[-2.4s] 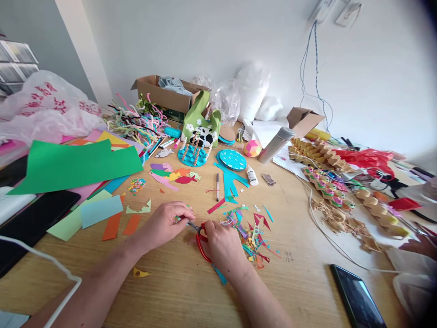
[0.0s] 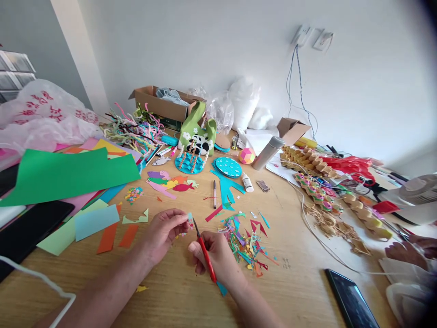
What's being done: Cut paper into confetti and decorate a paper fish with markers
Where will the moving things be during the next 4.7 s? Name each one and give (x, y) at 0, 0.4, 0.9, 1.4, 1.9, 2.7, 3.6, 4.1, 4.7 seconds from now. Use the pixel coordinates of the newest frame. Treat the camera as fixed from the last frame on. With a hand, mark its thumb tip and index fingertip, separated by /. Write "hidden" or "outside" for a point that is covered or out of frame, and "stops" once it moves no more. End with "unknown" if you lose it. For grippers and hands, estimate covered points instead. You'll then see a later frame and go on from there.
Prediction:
left hand: (190, 217)/(188, 218) (190, 217)/(188, 218) (194, 223)/(190, 224) (195, 224)/(192, 227) (196, 225)/(193, 230) stops

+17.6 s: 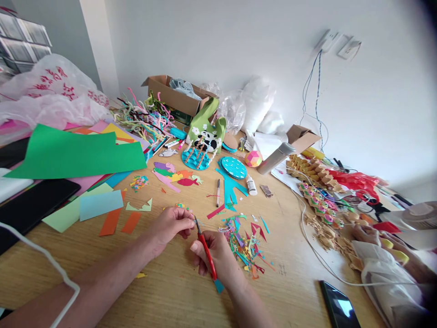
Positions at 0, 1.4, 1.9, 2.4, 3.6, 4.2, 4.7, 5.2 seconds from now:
red-handled scissors: hidden (206, 247) (206, 248) (206, 247) (233, 229) (243, 228) (253, 232) (248, 296)
left hand: (196, 224)/(194, 225) (197, 225)/(194, 226) (196, 225)/(193, 226) (197, 224)/(194, 226) (171, 213)/(176, 218) (163, 188)/(170, 182) (155, 209)/(169, 204) (154, 218)/(170, 210)

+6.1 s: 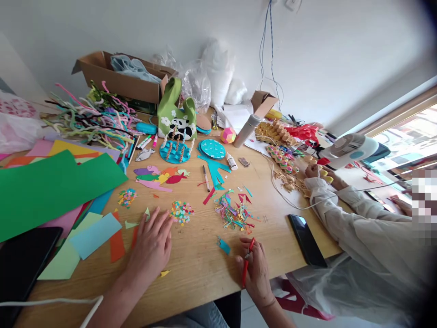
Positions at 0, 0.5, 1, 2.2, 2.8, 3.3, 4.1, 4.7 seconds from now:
red-handled scissors: (247, 261) (247, 263) (241, 256) (240, 255) (222, 279) (210, 272) (209, 284) (209, 284)
left hand: (166, 233)/(174, 219) (165, 217)/(170, 203) (179, 224)/(183, 210) (190, 230)/(195, 208) (111, 237)/(105, 217) (117, 259)/(123, 237) (134, 264)/(139, 249) (134, 264)/(137, 250)
right hand: (239, 255)/(240, 246) (236, 258)/(238, 248) (231, 251)/(233, 241) (228, 250)/(231, 241) (229, 281)/(219, 277) (209, 269)/(212, 263) (150, 222)/(147, 215) (152, 202)/(148, 203)

